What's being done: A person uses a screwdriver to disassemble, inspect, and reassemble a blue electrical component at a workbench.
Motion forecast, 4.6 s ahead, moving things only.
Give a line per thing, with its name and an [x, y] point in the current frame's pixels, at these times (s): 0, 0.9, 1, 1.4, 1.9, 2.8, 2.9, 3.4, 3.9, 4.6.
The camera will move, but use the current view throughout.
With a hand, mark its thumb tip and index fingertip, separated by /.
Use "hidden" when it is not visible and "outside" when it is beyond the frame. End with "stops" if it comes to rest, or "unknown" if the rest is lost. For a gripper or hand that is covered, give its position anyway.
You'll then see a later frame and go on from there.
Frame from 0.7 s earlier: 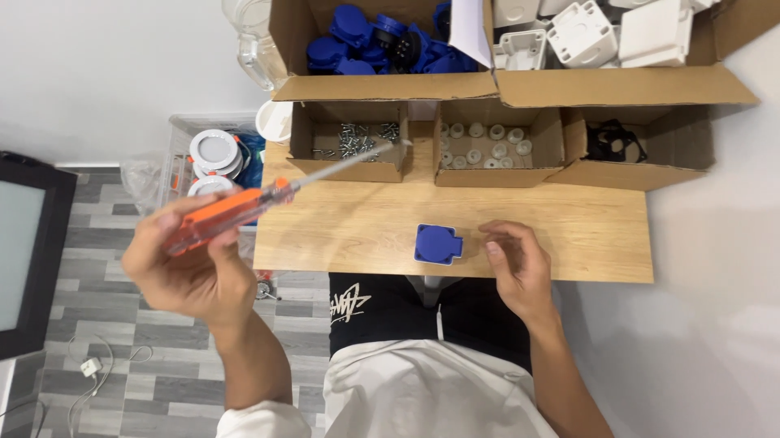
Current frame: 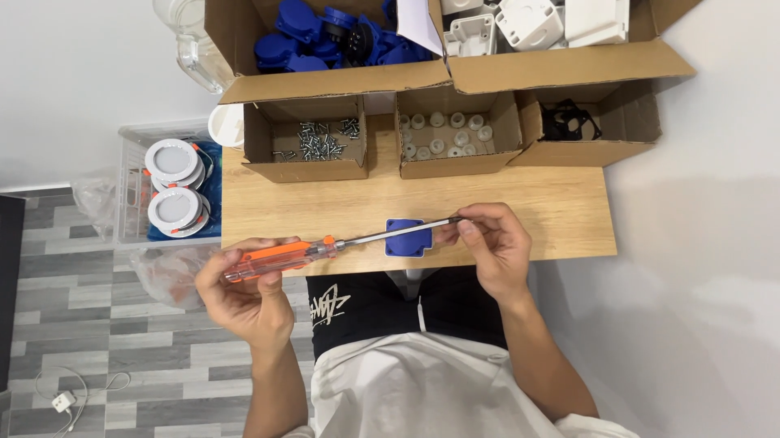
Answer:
orange-handled screwdriver: [323, 248] [342, 245] [353, 246] [431, 248] [518, 200] [439, 182] [434, 182] [444, 185] [439, 187] [436, 190]
small metal screw: [462, 219] [468, 225] [470, 221] [461, 227] [445, 239] [413, 222] [412, 222] hidden hidden hidden
left hand: [272, 270]/[233, 253] [295, 265]/[260, 247] [310, 271]/[273, 252] [426, 274]/[416, 244] [426, 252]/[413, 193] [435, 271]/[424, 216] stops
right hand: [463, 224]/[461, 210] [469, 225]/[469, 220] [466, 223]/[467, 213] [457, 263]/[444, 201] [536, 204]/[611, 119] [439, 190]/[454, 124] [439, 192]/[446, 120] [399, 170]/[424, 108] [446, 193]/[413, 128] [385, 185]/[414, 143]

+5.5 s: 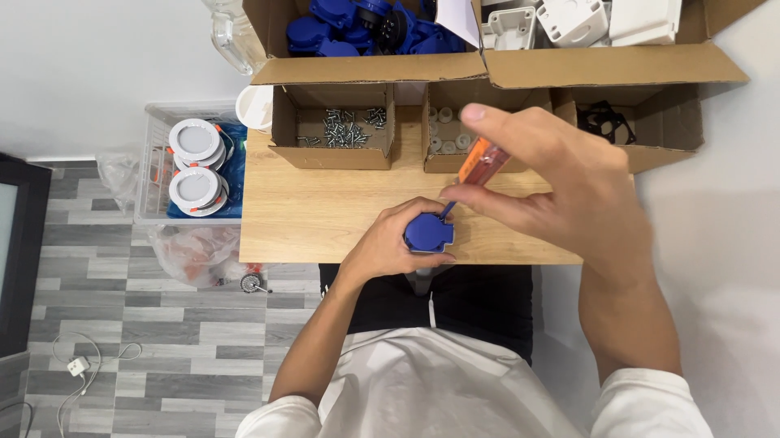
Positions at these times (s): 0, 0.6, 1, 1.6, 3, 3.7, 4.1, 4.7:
orange-handled screwdriver: [470, 176] [469, 182] [471, 181] [469, 189] [469, 187] [469, 191] [471, 200] [468, 193]
right hand: [443, 193]/[472, 121] [445, 186]/[451, 139] [459, 196]/[468, 131] [433, 204]/[447, 145] [478, 189]/[461, 124] [407, 204]/[451, 149] [478, 211]/[447, 158] [411, 203]/[455, 146]

